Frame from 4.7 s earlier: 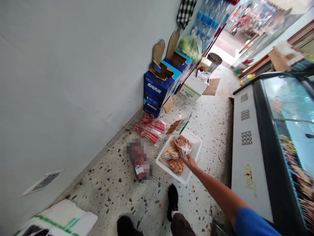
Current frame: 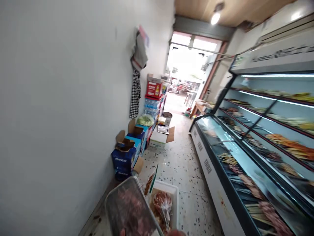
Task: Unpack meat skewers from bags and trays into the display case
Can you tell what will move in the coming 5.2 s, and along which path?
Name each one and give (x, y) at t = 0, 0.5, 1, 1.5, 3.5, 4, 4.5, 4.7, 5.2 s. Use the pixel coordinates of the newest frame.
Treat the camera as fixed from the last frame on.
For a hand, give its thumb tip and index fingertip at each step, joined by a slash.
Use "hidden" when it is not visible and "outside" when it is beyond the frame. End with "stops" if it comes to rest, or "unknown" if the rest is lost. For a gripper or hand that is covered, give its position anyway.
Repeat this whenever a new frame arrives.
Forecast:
black plastic pack of meat skewers: hidden hidden (271, 178) (229, 145) (195, 96) (199, 96) (202, 98) stops
green-handled scissors: hidden hidden hidden hidden (207, 102) (208, 103) (209, 97) (209, 93) (209, 93)

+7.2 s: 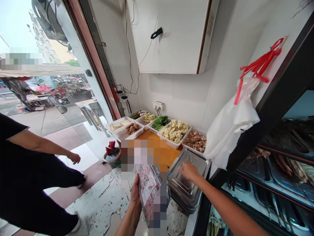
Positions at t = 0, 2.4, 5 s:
black plastic pack of meat skewers: (151, 190) (155, 183) (162, 163)
left hand: (140, 174)/(145, 172) (148, 171)/(155, 170) unknown
right hand: (180, 171)/(181, 169) (162, 205)/(173, 191) (187, 174)/(184, 166)

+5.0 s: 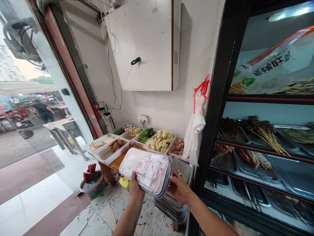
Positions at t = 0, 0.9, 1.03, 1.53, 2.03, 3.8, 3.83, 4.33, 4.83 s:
black plastic pack of meat skewers: (146, 171) (157, 165) (157, 165) (156, 166) (157, 171) (159, 177) (160, 177) (165, 176) (172, 181)
clear plastic wrap: hidden hidden hidden (156, 166) (157, 171) (158, 181) (159, 182) (162, 182) (156, 175)
right hand: (168, 177)/(166, 170) (184, 174)/(180, 172) (185, 173)/(180, 172) (182, 175)/(181, 173) (183, 176)/(179, 175) unknown

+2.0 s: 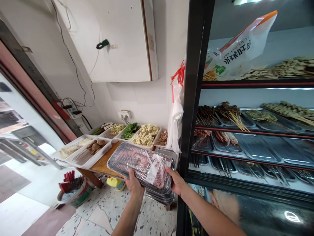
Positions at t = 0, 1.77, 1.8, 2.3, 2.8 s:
black plastic pack of meat skewers: (141, 167) (144, 172) (145, 172) (151, 170) (158, 173)
clear plastic wrap: (141, 167) (143, 177) (145, 177) (148, 177) (142, 171)
left hand: (131, 169)/(127, 168) (159, 196)/(142, 177) (161, 198)/(145, 178) (162, 190)/(163, 189) (128, 170)/(130, 172)

